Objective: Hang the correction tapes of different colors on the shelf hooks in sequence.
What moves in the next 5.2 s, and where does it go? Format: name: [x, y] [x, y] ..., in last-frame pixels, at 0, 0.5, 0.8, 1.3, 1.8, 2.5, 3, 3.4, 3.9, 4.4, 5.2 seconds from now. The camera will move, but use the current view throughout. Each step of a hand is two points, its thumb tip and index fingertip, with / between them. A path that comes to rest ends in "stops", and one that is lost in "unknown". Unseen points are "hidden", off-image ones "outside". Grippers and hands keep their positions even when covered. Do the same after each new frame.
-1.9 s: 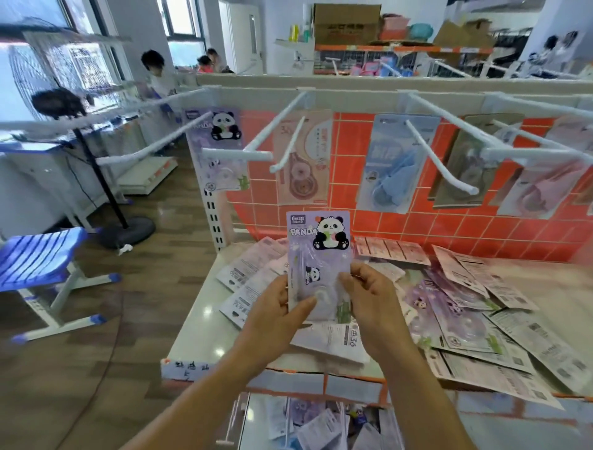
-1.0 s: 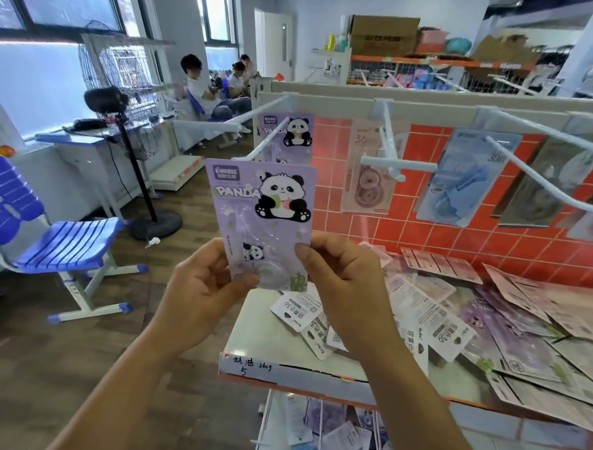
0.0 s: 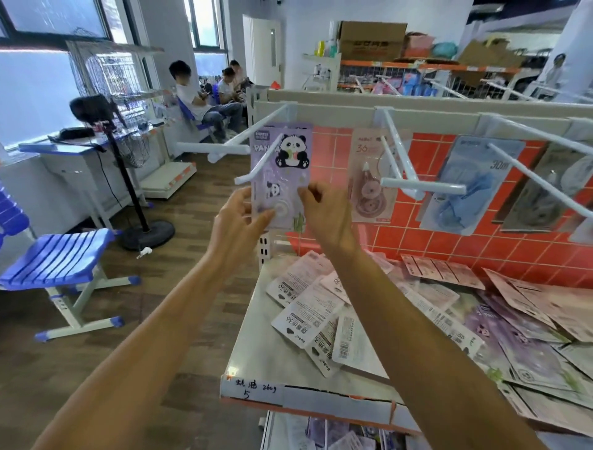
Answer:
purple panda correction tape pack: [281, 179] [284, 169] stops
peach-pink correction tape pack: [359, 343] [359, 343] [359, 343] [360, 346] [371, 337] [397, 353] [376, 311] [407, 335] [424, 333] [466, 328] hidden
left hand: [278, 209]/[266, 192] [283, 214]/[271, 210] [307, 274]/[294, 256] [335, 342]/[349, 314] [343, 345]/[349, 314] [364, 343]/[372, 329] [342, 308]/[341, 291] [342, 329]/[323, 272] [370, 343]/[362, 325] [376, 331]/[367, 304] [388, 311]/[383, 283]
right hand: [301, 185]/[297, 202] [310, 196]/[309, 197] [325, 254]/[325, 245] [358, 353]/[361, 328] [384, 338]/[373, 324] [405, 319]/[393, 320] [398, 340]/[398, 328] [437, 313]/[430, 310] [423, 291]/[433, 269] [384, 317]/[376, 293] [413, 282]/[395, 275]

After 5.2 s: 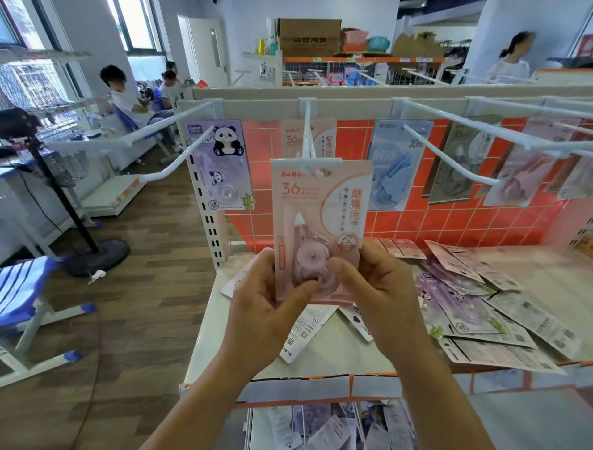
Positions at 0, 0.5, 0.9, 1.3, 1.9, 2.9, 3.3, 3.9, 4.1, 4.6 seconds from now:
peach-pink correction tape pack: hidden [306, 180] [308, 168] [313, 167] [313, 167] [313, 167] [313, 167] [313, 167] hidden hidden
peach-pink correction tape pack: [265, 305] [265, 305] [265, 305] [276, 295] [285, 282] [319, 263] hidden [323, 231] [312, 194] [314, 172]
left hand: [319, 287]/[311, 261] [310, 209]/[299, 208] [306, 217]/[298, 220] [282, 311]/[265, 292] [255, 323]/[273, 303] [300, 308]/[303, 286] [303, 297]/[317, 271] [306, 275]/[304, 255] [299, 233]/[298, 229] [296, 245]/[292, 237]
right hand: [334, 255]/[325, 254] [314, 191]/[312, 210] [309, 202]/[312, 211] [292, 315]/[279, 301] [308, 278]/[301, 271] [350, 238]/[337, 236] [354, 213]/[340, 216] [344, 201]/[337, 199] [325, 197]/[321, 205] [325, 222]/[326, 209]

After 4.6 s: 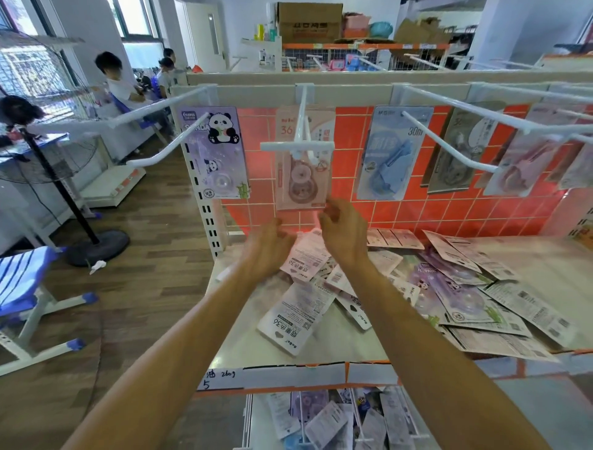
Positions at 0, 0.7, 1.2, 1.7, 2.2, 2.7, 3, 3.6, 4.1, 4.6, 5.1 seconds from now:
peach-pink correction tape pack: [296, 315] [296, 311] [300, 276] [313, 243] [317, 230] [314, 214] [306, 179] [314, 160] stops
peach-pink correction tape pack: [371, 286] [371, 286] [371, 286] [371, 286] [371, 286] [371, 286] [371, 286] [367, 282] [355, 292] [347, 268] [336, 252]
left hand: [292, 234]/[289, 226] [257, 310]/[278, 296] [293, 309]/[295, 291] [309, 289]/[305, 264] [307, 281]/[307, 249] [304, 271]/[298, 244] [302, 220]/[291, 216] [316, 261]/[309, 245] [344, 299]/[348, 288] [332, 289]/[335, 288] [318, 286]/[326, 276]
right hand: [321, 211]/[323, 198] [316, 316]/[301, 303] [331, 264]/[318, 262] [352, 234]/[338, 227] [349, 213]/[334, 211] [348, 202]/[334, 199] [334, 164]/[324, 180] [341, 267]/[348, 257] [356, 293]/[353, 289] [360, 254]/[376, 231] [355, 225]/[351, 224]

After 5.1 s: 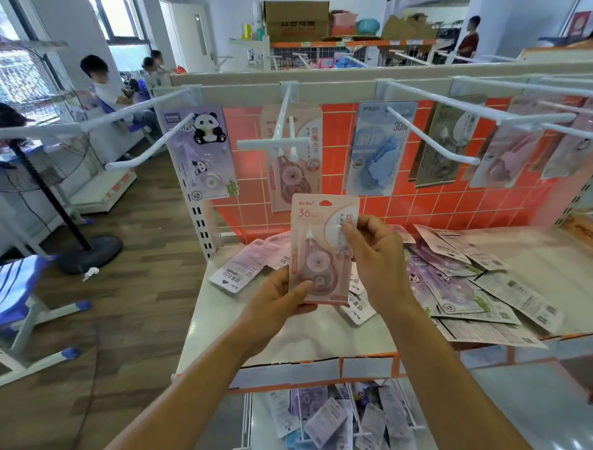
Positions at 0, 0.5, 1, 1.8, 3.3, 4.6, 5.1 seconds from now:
peach-pink correction tape pack: [322, 249] [299, 214] [297, 206] [294, 163] stops
grey correction tape pack: [358, 305] [358, 305] [358, 305] [358, 305] [340, 282] [390, 248] [509, 218]
left hand: [309, 283]/[317, 273] [288, 265]/[292, 244] [287, 262]/[288, 243] [291, 192]/[295, 188] [346, 318]/[339, 284] [390, 287]/[393, 263] [486, 266]/[487, 243]
right hand: [343, 221]/[339, 220] [330, 195]/[328, 189] [329, 187]/[324, 186] [310, 169]/[312, 176] [356, 237]/[347, 234] [410, 199]/[406, 200] [543, 170]/[535, 175]

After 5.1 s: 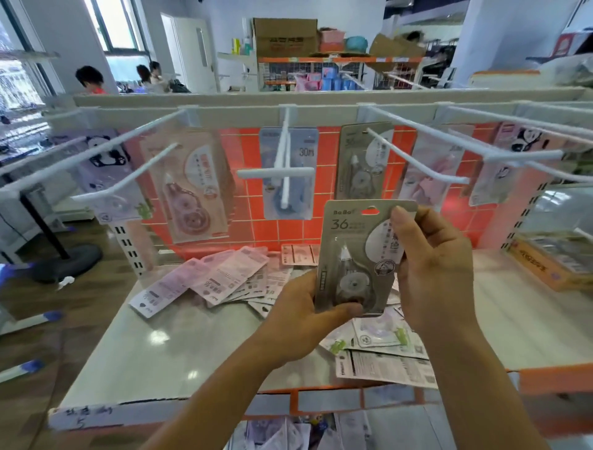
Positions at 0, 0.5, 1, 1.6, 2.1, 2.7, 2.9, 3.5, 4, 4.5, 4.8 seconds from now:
grey correction tape pack: [363, 258] [438, 242] [438, 232] [376, 186] [362, 173] [365, 169] stops
pink panda correction tape pack: [385, 369] [385, 369] [385, 369] [385, 369] [385, 369] [394, 371] [397, 364] [392, 332] [389, 293] [389, 273] [450, 287]
left hand: [360, 303]/[359, 280] [420, 295]/[417, 269] [431, 284]/[430, 264] [379, 219]/[369, 219] [361, 215]/[344, 218] [385, 385]/[382, 364] [381, 365]/[387, 358] [363, 329]/[371, 340] [367, 318]/[370, 320] [415, 310]/[388, 294] [450, 323]/[440, 318]
right hand: [390, 209]/[382, 214] [498, 198]/[481, 211] [490, 182]/[483, 189] [398, 162]/[397, 174] [376, 168]/[382, 171] [376, 330]/[367, 316] [388, 338]/[376, 328] [408, 311]/[402, 301] [412, 302]/[411, 296] [403, 319]/[402, 297] [467, 270]/[443, 275]

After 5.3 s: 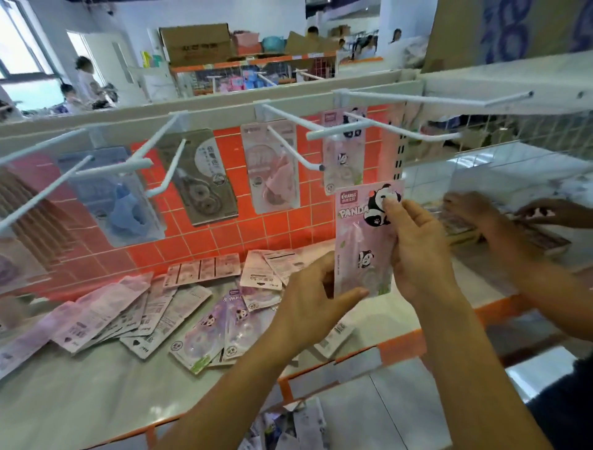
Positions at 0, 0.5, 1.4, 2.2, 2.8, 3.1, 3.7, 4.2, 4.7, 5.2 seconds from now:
pink panda correction tape pack: [367, 240] [437, 197] [370, 166] [346, 152] stops
pink panda correction tape pack: [334, 338] [334, 338] [334, 338] [334, 338] [304, 314] [299, 309] [291, 300] [275, 284] [380, 226] [450, 194]
left hand: [367, 288]/[366, 261] [427, 253]/[420, 226] [373, 191]/[357, 198] [318, 282]/[325, 270] [275, 335]/[295, 339] [273, 328]/[287, 306] [284, 312]/[266, 287] [283, 331]/[268, 285] [362, 277]/[369, 259] [419, 255]/[421, 232]
right hand: [382, 197]/[370, 196] [463, 151]/[445, 146] [378, 122]/[380, 127] [340, 252]/[343, 241] [293, 338]/[312, 299] [304, 327]/[306, 319] [319, 302]/[305, 292] [299, 277]/[289, 274] [400, 175]/[380, 182] [478, 142]/[456, 149]

